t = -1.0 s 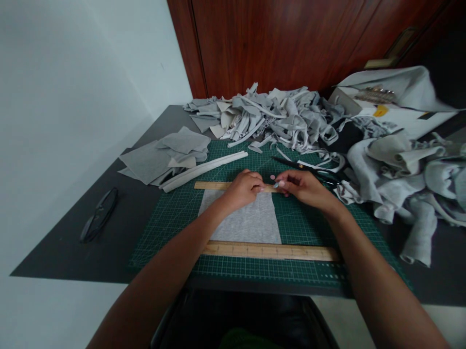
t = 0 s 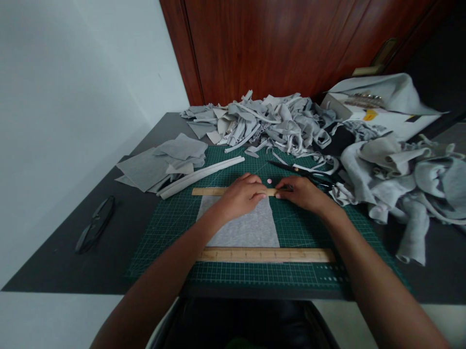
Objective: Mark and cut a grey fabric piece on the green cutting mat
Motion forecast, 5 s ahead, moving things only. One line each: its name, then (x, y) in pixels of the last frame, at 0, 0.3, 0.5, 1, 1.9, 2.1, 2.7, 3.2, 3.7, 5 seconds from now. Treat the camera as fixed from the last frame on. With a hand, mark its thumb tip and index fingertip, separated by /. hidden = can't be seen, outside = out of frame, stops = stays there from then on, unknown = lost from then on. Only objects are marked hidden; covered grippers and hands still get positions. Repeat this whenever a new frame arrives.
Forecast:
left hand: (264, 194)/(267, 195) (277, 255)/(270, 232) (276, 257)/(269, 232) (275, 257)/(270, 231) (273, 253)/(274, 247) (272, 255)/(274, 247) (261, 206)/(256, 200) (247, 197)/(251, 200) (250, 194)/(250, 198) (249, 198)/(252, 201)
right hand: (276, 194)/(275, 193) (277, 194)/(277, 192) (277, 194)/(278, 192) (277, 194)/(277, 193) (278, 195)/(277, 191) (278, 195)/(278, 192) (277, 196)/(279, 194) (278, 195)/(275, 195) (279, 193)/(276, 192) (257, 256)/(251, 258)

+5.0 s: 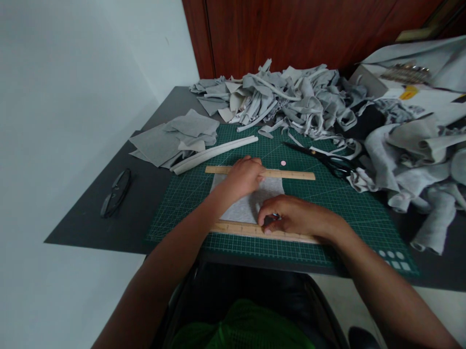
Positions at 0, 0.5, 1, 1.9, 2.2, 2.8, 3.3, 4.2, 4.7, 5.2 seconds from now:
left hand: (260, 178)/(263, 181) (254, 179)/(261, 179) (254, 182)/(261, 181) (259, 185)/(266, 177) (258, 185)/(266, 177) (257, 187)/(266, 177) (260, 185)/(265, 178) stops
right hand: (266, 231)/(261, 232) (264, 230)/(259, 235) (265, 232)/(258, 236) (266, 230)/(263, 237) (267, 231)/(261, 235) (266, 233)/(254, 234) (265, 232)/(254, 233) (266, 230)/(252, 226) (268, 231)/(257, 233) (267, 229)/(257, 233)

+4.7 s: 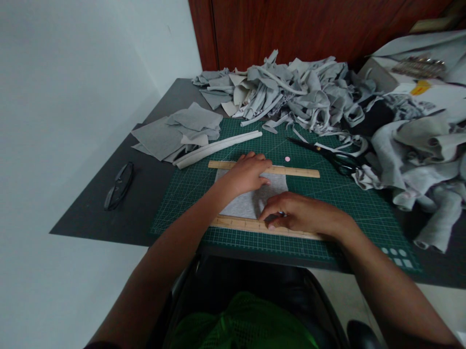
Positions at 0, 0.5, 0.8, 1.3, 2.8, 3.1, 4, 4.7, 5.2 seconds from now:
left hand: (265, 181)/(269, 173) (265, 180)/(269, 172) (266, 181)/(269, 173) (265, 182)/(270, 172) (260, 184)/(270, 172) (259, 184)/(270, 173) (259, 185)/(268, 173) (264, 181)/(266, 175) (280, 186)/(267, 175)
right hand: (271, 226)/(260, 228) (270, 225)/(260, 228) (269, 224)/(260, 228) (269, 223)/(259, 227) (270, 232)/(250, 228) (269, 232)/(250, 229) (270, 232)/(250, 226) (269, 233)/(248, 227) (269, 235)/(260, 238)

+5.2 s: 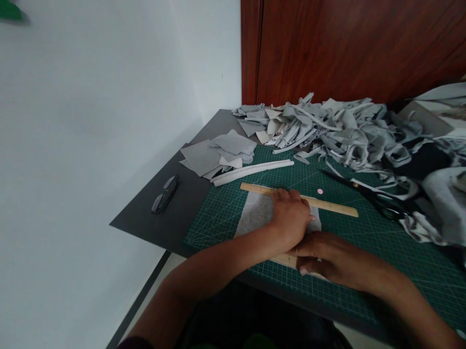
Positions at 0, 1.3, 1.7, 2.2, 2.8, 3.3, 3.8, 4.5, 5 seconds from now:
right hand: (301, 268)/(291, 270) (304, 265)/(301, 274) (303, 265)/(298, 275) (302, 265)/(295, 273) (304, 268)/(295, 273) (303, 269)/(294, 272) (302, 267)/(296, 272) (304, 266)/(296, 274) (301, 266)/(285, 266)

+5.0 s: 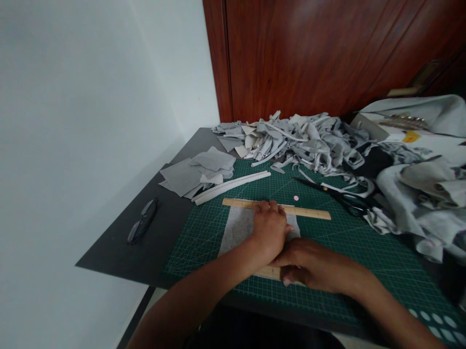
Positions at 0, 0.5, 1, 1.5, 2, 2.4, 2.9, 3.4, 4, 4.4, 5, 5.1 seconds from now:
small white marking pen: hidden (298, 265) (323, 212) (332, 214) (345, 217) (340, 218) (340, 217) (333, 203) (339, 214) stops
left hand: (291, 227)/(280, 209) (289, 231)/(282, 209) (297, 235)/(281, 208) stops
right hand: (286, 279)/(271, 282) (290, 292)/(264, 260) (308, 209)/(302, 205) (315, 219)/(316, 207) (326, 225)/(335, 220) (320, 220)/(332, 225) (320, 221)/(332, 224) (316, 203)/(323, 200) (323, 219)/(328, 219) stops

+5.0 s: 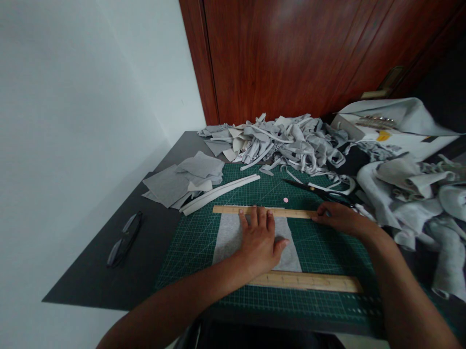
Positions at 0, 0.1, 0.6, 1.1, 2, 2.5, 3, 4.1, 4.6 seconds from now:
small white marking pen: (326, 213) (326, 213) (328, 215) (331, 191) (266, 310) (283, 224) (285, 205) stops
left hand: (288, 241)/(271, 214) (288, 241)/(271, 214) (288, 240)/(271, 214) (290, 241)/(274, 217) (295, 244)/(273, 216) (294, 244)/(278, 218) (297, 244)/(272, 216) (301, 249)/(273, 215) (301, 249)/(274, 216)
right hand: (312, 217)/(316, 219) (312, 218)/(316, 219) (314, 221)/(319, 217) (321, 191)/(325, 183) (272, 313)/(265, 320) (276, 224)/(277, 226) (286, 205)/(281, 209) stops

